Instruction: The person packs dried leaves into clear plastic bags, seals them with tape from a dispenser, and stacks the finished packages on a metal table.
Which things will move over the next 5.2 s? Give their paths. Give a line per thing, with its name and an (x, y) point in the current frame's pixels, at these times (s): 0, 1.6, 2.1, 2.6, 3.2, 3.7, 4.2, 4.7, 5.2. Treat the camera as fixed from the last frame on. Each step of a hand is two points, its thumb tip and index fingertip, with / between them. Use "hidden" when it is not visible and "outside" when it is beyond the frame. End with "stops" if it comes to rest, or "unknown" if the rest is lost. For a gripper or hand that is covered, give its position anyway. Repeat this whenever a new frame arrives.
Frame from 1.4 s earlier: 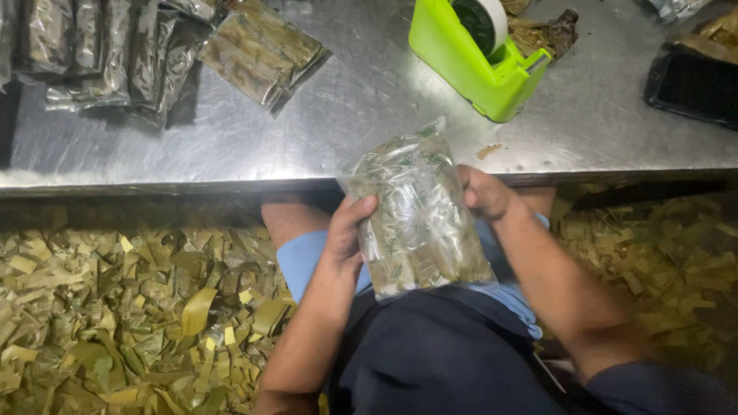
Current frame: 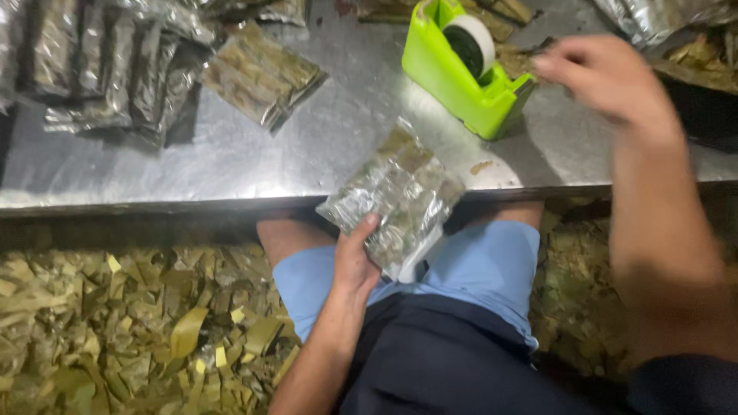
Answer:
clear plastic bag of dried leaves: (392, 198) (277, 39) (217, 69) stops
clear plastic bag of dried leaves: hidden outside (552, 31) (470, 115) (371, 113) (353, 115) (359, 130) (355, 123) (354, 140)
left hand: (374, 217)/(373, 195) (306, 132)/(281, 77) (325, 175)/(313, 152) (465, 111)/(440, 57) (348, 137)/(337, 103) (336, 136)/(331, 112) (331, 190)/(341, 165) (331, 203)/(347, 167) (326, 182)/(336, 181)
right hand: (539, 76)/(540, 85) outside unknown

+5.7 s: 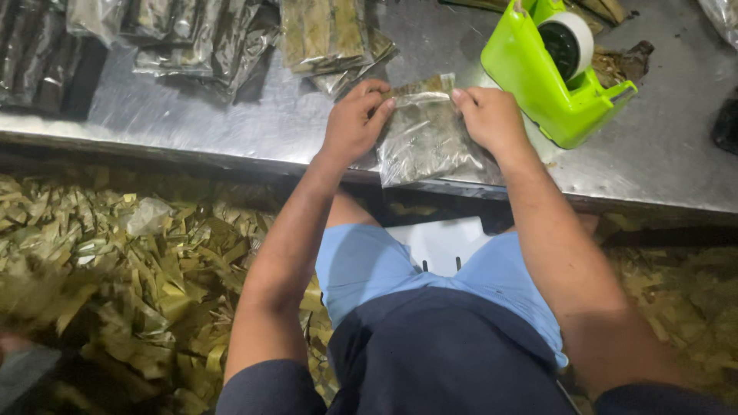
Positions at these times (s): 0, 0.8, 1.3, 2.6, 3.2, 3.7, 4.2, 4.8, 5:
clear plastic bag of dried leaves: (427, 131) (424, 159) (457, 179) (439, 149) (440, 170) (436, 165) (459, 165) (453, 174) (453, 176)
left hand: (391, 102)/(383, 106) (406, 149)/(405, 123) (391, 204)/(411, 170) (432, 166)/(420, 148) (425, 174)/(418, 151) (424, 172)/(414, 148) (446, 178)/(436, 153) (432, 182)/(426, 154) (433, 182)/(428, 153)
right hand: (456, 92)/(463, 103) (523, 167)/(518, 150) (480, 199)/(473, 171) (472, 195)/(481, 200) (611, 54)/(604, 70) (608, 125)/(604, 135) (524, 188)/(522, 199) (652, 74)/(639, 86) (633, 73)/(629, 88)

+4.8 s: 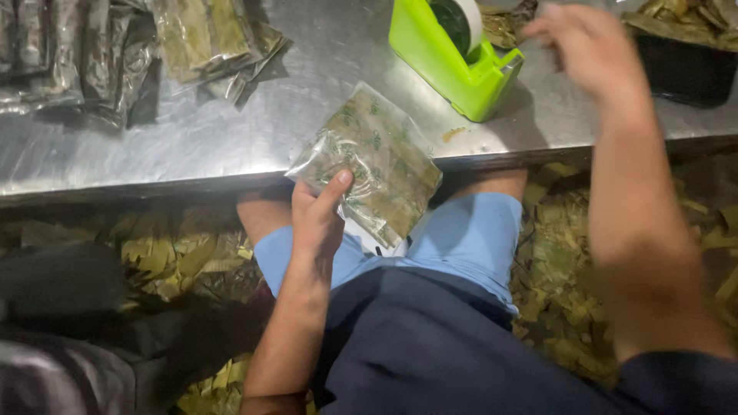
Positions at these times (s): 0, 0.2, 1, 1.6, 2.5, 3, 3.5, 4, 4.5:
clear plastic bag of dried leaves: (367, 165) (367, 167) (358, 173) (350, 179) (363, 192) (383, 214) (391, 229) (405, 218) (385, 198)
left hand: (345, 177)/(338, 149) (347, 177)/(339, 148) (332, 181)/(326, 150) (315, 181)/(321, 153) (318, 187)/(337, 168) (333, 203)/(364, 185) (348, 207)/(384, 198) (353, 203)/(385, 191) (346, 215)/(362, 196)
right hand: (526, 38)/(520, 50) (513, 39)/(515, 53) (447, 182)/(461, 188) (514, 65)/(516, 80) (423, 196)/(447, 200) (440, 221)/(434, 219) (437, 238)/(397, 217) (422, 179)/(391, 172) (463, 109)/(453, 108)

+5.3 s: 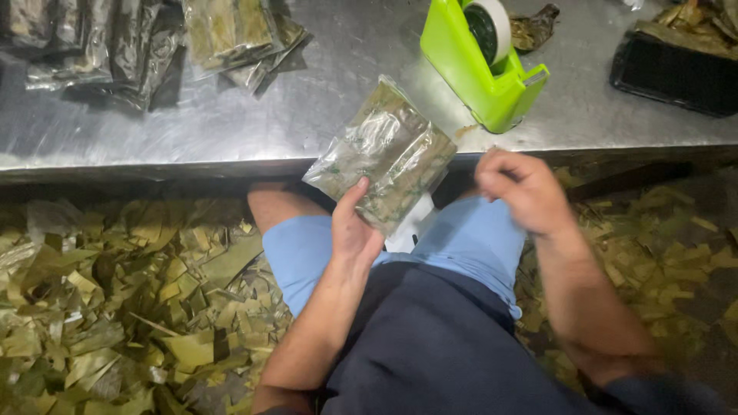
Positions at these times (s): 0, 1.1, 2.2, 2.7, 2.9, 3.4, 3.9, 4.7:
clear plastic bag of dried leaves: (384, 156) (253, 35) outside stops
clear plastic bag of dried leaves: outside outside outside outside (354, 42) (352, 64) (363, 85) (347, 55)
left hand: (362, 180)/(375, 161) (270, 89)/(241, 69) (253, 162)/(237, 147) outside (349, 56)/(325, 14) (350, 99)/(314, 38) (360, 91)/(339, 48) (325, 118)/(341, 80)
right hand: (487, 176)/(489, 184) (494, 202)/(500, 208) outside outside outside (367, 92)/outside (369, 77)/(371, 37) (412, 104)/(393, 83)

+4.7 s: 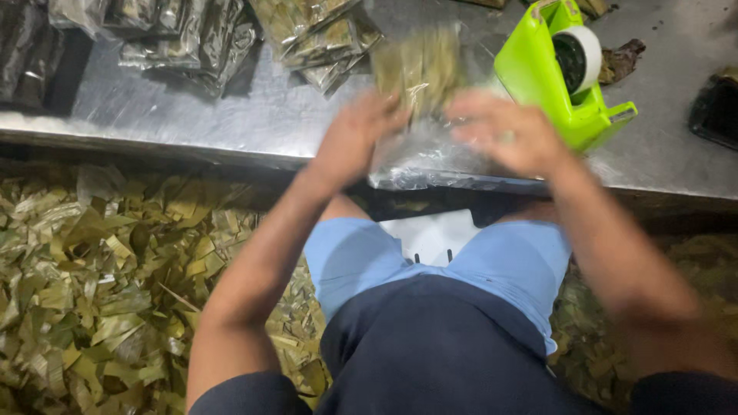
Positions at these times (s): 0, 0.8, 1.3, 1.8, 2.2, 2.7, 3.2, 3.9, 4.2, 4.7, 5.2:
clear plastic bag of dried leaves: (420, 86) (409, 99) (402, 102) (401, 101) (404, 102) (406, 107) (415, 108) (406, 119) (404, 126) stops
left hand: (386, 140)/(410, 108) (373, 247)/(371, 232) (392, 210)/(355, 184) (371, 207)/(363, 205) (363, 238)/(361, 228) (354, 189)/(360, 141) (381, 189)/(407, 149) (382, 167)/(384, 167) (373, 135)/(377, 150) (359, 95)/(360, 93) (365, 95)/(354, 90)
right hand: (476, 139)/(461, 118) (367, 114)/(370, 76) (363, 115)/(364, 77) (364, 112)/(363, 75) (370, 109)/(371, 78) (452, 138)/(441, 117) (442, 180)/(414, 149) (457, 160)/(443, 160) (433, 96)/(431, 113) (420, 75)/(430, 89) (415, 85)/(441, 89)

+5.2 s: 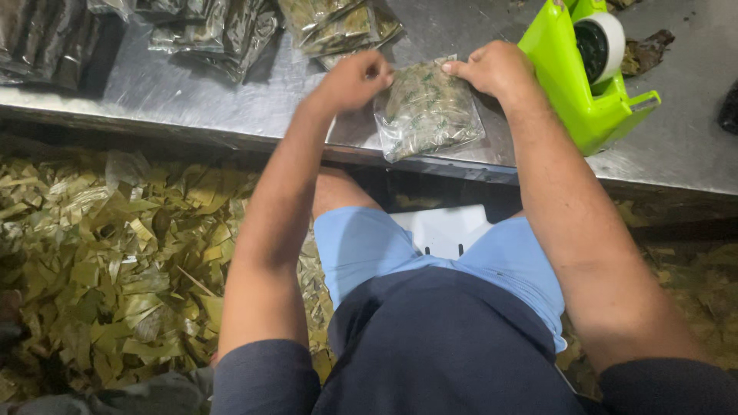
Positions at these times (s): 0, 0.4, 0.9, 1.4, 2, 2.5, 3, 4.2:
clear plastic bag of dried leaves: (429, 111) (441, 116) (441, 127) (469, 186) (476, 153) (471, 137) (460, 134) (456, 153)
left hand: (396, 79)/(384, 74) (431, 108)/(416, 91) (412, 156)/(404, 134) (449, 177)/(453, 157) (455, 155)/(452, 141) (463, 157)/(448, 145) (445, 153)/(430, 133) (439, 161)/(430, 139)
right hand: (449, 70)/(476, 75) (449, 64)/(474, 57) (458, 173)/(449, 155) (529, 183)/(524, 158) (642, 102)/(640, 111) (496, 193)/(501, 195) (659, 60)/(648, 76) (660, 73)/(649, 82)

